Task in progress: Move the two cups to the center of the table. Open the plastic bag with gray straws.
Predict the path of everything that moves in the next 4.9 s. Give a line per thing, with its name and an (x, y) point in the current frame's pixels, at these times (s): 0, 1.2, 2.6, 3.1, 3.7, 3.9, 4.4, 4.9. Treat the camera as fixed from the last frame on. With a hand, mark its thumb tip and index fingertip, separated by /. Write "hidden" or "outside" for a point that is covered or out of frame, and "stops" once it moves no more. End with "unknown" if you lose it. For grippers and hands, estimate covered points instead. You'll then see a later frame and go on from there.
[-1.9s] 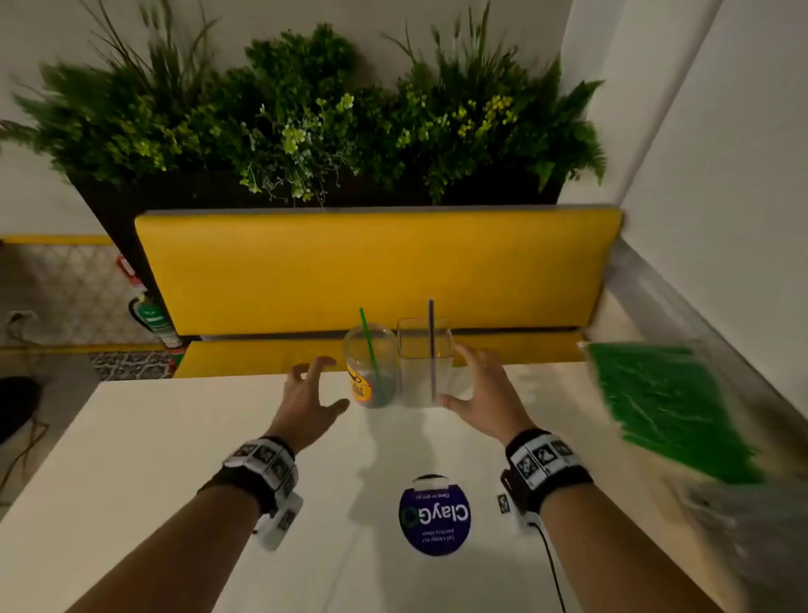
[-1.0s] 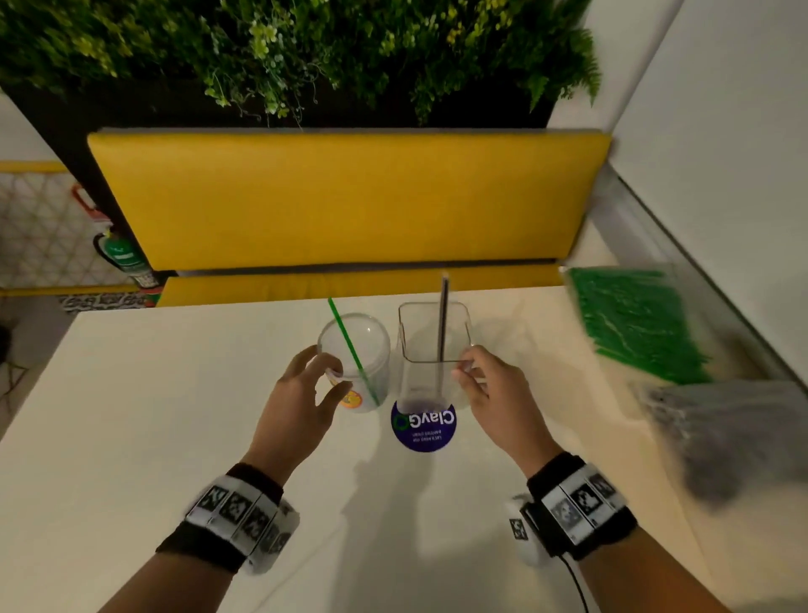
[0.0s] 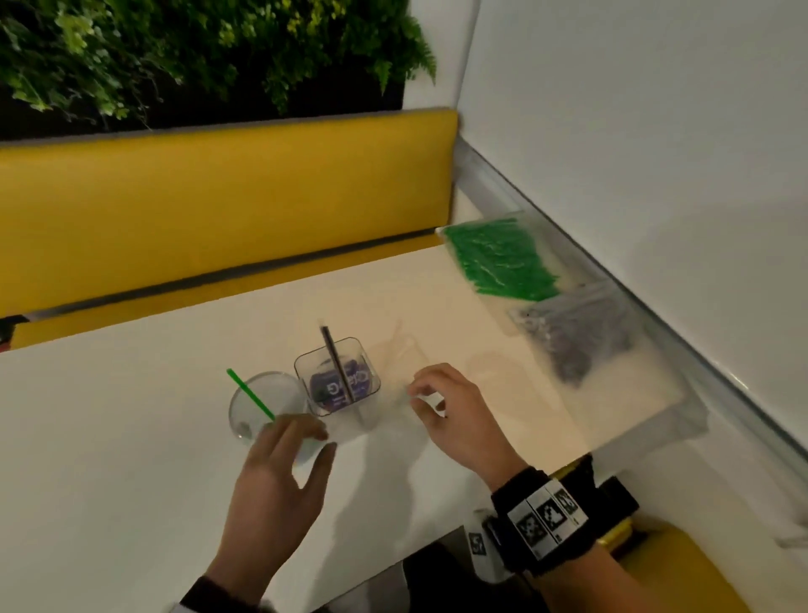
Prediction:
frosted zip bag for gray straws: (603, 367) (669, 343) (448, 361) (387, 410) (357, 413) (337, 396) (334, 392) (323, 423)
left hand: (332, 449)/(327, 440) (620, 369)/(621, 362) (347, 304)/(351, 298) (326, 315)/(340, 315) (275, 331)/(274, 323) (185, 322)/(194, 320) (137, 352)/(157, 352) (226, 325)/(217, 318)
right hand: (416, 400)/(410, 397) (700, 321)/(699, 325) (633, 262)/(616, 260) (322, 298)/(300, 267) (265, 317)/(271, 320) (339, 300)/(343, 303) (451, 272)/(435, 249) (349, 341)/(344, 350)

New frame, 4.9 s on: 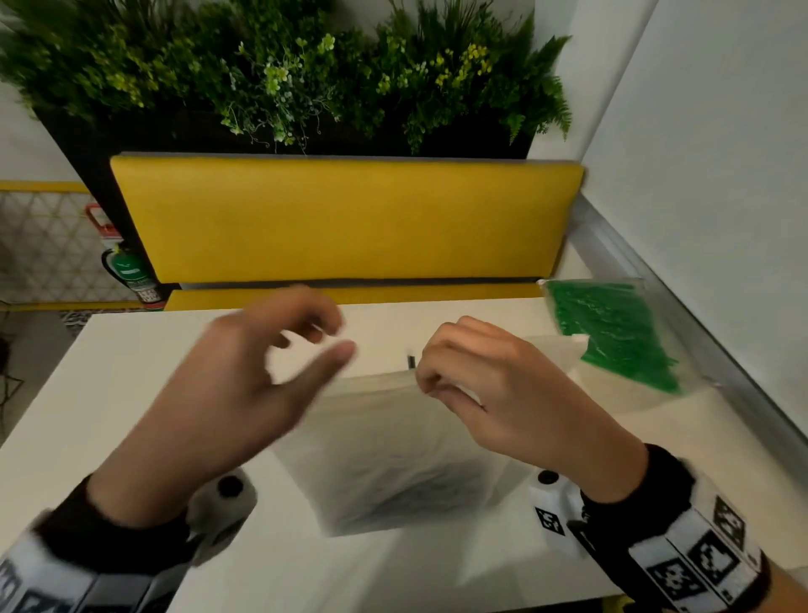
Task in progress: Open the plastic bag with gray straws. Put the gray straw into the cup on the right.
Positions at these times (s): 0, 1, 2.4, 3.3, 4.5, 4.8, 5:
frosted zip bag for gray straws: (398, 452) (449, 457) (450, 504) (444, 518) (456, 491) (448, 486) (447, 484)
left hand: (346, 344)/(338, 335) (388, 473)/(430, 332) (424, 498)/(394, 480) (419, 504)/(418, 476) (434, 541)/(425, 439) (418, 535)/(397, 431) (436, 525)/(396, 431)
right hand: (441, 381)/(435, 390) (472, 549)/(444, 483) (537, 475)/(536, 463) (492, 468)/(475, 469) unknown

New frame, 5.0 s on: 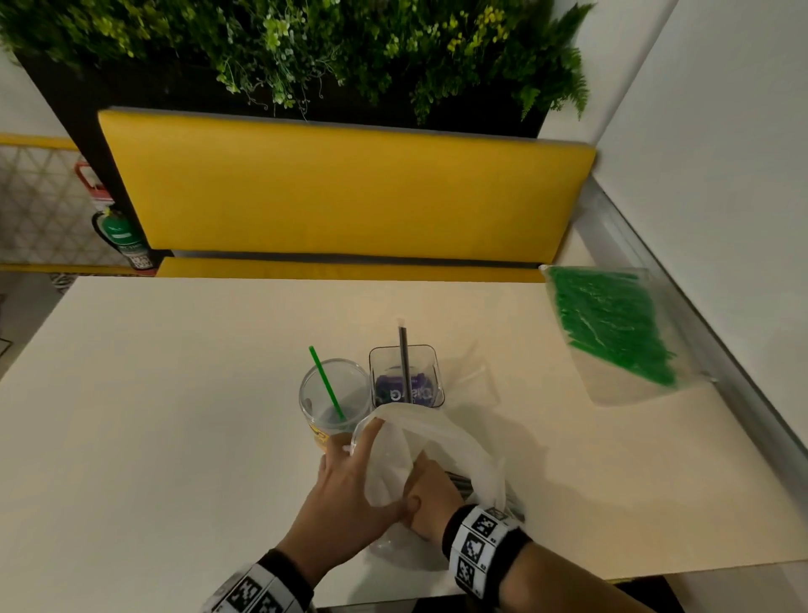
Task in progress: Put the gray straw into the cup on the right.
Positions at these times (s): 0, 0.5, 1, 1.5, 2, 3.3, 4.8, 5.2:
frosted zip bag for gray straws: (436, 468) (442, 477) (446, 501) (438, 510) (438, 510) (469, 506) (453, 510) (449, 516)
bunch of wrapped gray straws: hidden hidden (410, 501) (496, 443) (452, 312) (398, 370) stops
bunch of wrapped gray straws: hidden hidden hidden hidden hidden (410, 518) (518, 327) (464, 316)
left hand: (421, 508)/(386, 412) (375, 505)/(403, 466) (367, 492)/(397, 436) (356, 500)/(388, 443) (352, 517)/(383, 453) (384, 523)/(416, 460) (364, 514)/(389, 449) (371, 516)/(400, 455)
right hand: (398, 489)/(405, 459) (391, 497)/(396, 456) (395, 506)/(391, 472) (445, 458)/(457, 446) (421, 292)/(432, 275) (414, 518)/(410, 502) (506, 287)/(535, 265) (449, 276)/(461, 262)

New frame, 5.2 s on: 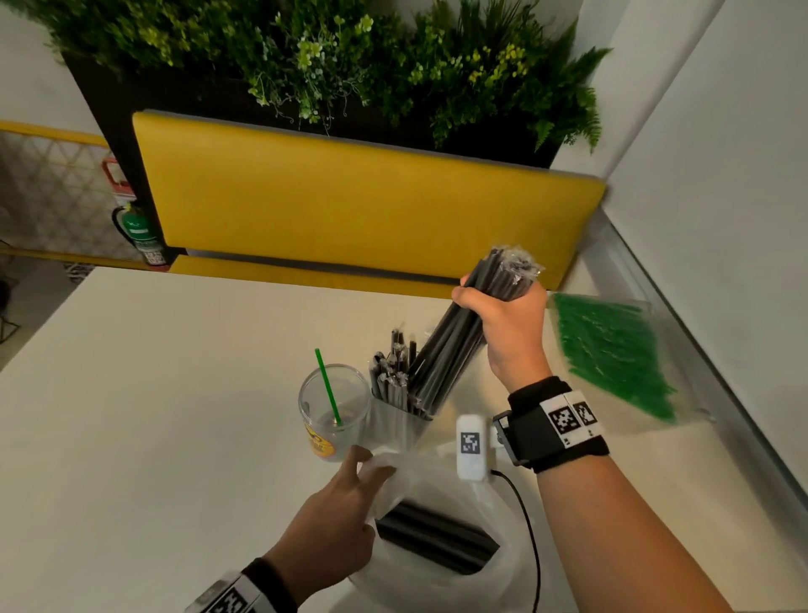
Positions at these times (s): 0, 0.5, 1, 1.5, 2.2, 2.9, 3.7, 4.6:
frosted zip bag for gray straws: (439, 531) (441, 522) (434, 519) (436, 512) (463, 510) (458, 518) (486, 503) (437, 519)
bunch of wrapped gray straws: (468, 332) (446, 344) (436, 366) hidden hidden hidden hidden hidden
bunch of wrapped gray straws: (437, 537) (437, 537) (437, 537) (437, 537) (422, 525) (413, 517) (444, 502) (543, 283)
left hand: (363, 523)/(396, 465) (380, 500)/(402, 467) (374, 501)/(396, 469) (375, 494)/(394, 450) (402, 503)/(422, 455) (374, 496)/(407, 455) (440, 474)/(434, 448) (395, 457)/(394, 445)
right hand: (457, 292)/(469, 280) (425, 315)/(440, 304) (408, 369)/(445, 303) (390, 342)/(388, 310) (411, 516)/(411, 516) (414, 515)/(418, 525) (444, 518)/(423, 502) (551, 234)/(563, 233)

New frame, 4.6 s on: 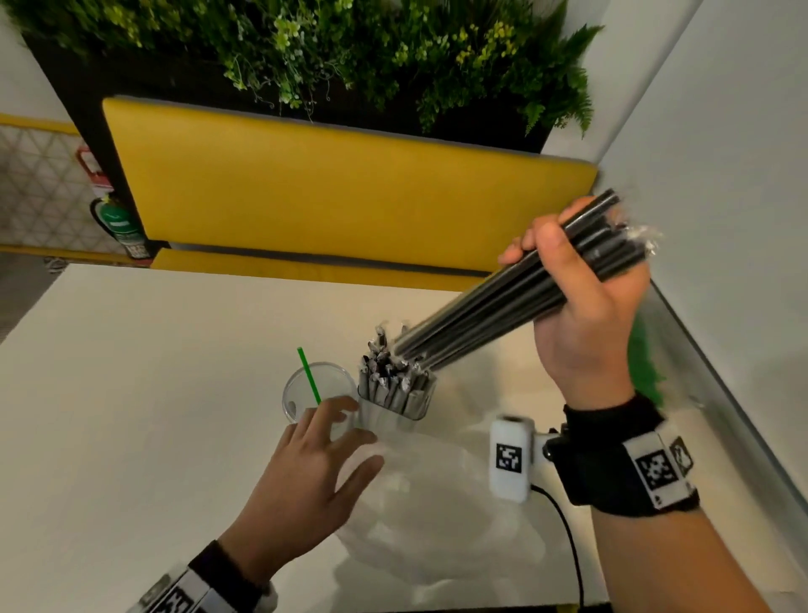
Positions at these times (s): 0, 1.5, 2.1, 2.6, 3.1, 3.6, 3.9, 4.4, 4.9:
bunch of wrapped gray straws: (524, 288) (303, 294) (345, 309) (339, 313) (317, 317) (341, 318) (346, 317) (373, 312) (389, 331)
left hand: (380, 460)/(379, 447) (356, 308)/(350, 321) (383, 328)/(379, 324) (377, 330)/(368, 337) (368, 326)/(369, 328) (385, 332)/(381, 329) (382, 336)/(375, 320) (393, 332)/(387, 321) (414, 365)/(399, 330)
right hand: (537, 229)/(549, 228) (380, 368)/(380, 358) (385, 357)/(390, 348) (390, 362)/(391, 349) (394, 366)/(396, 338) (405, 362)/(403, 345) (394, 362)/(392, 351) (390, 360)/(401, 324) (408, 302)/(418, 246)

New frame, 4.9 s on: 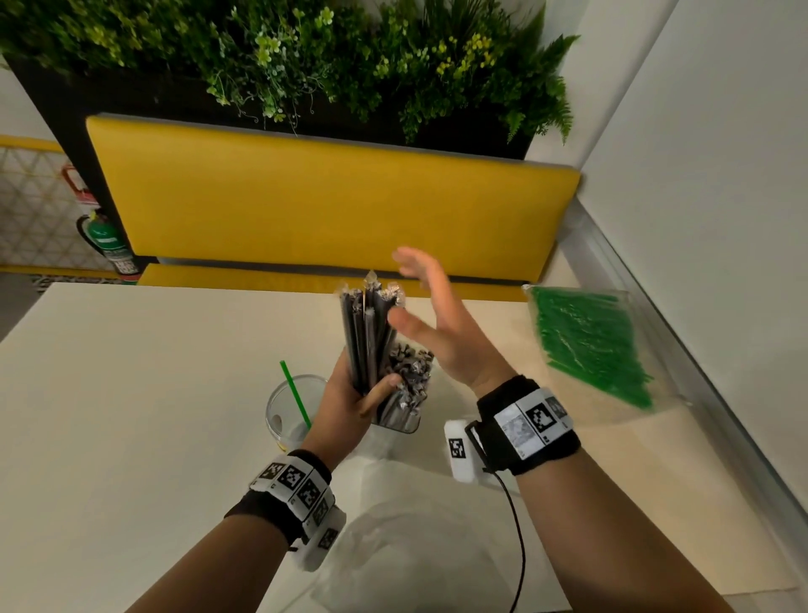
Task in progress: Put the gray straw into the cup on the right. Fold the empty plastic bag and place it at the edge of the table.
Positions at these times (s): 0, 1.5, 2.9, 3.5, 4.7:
frosted zip bag for gray straws: (417, 546) (417, 546) (538, 504) (544, 461) (732, 458)
left hand: (396, 375)/(381, 340) (365, 500)/(361, 506) (570, 481)/(566, 450) (556, 446)/(596, 470) (587, 436)/(586, 405)
right hand: (382, 313)/(394, 257) (348, 370)/(342, 339) (559, 492)/(571, 468) (543, 526)/(601, 410) (719, 463)/(777, 446)

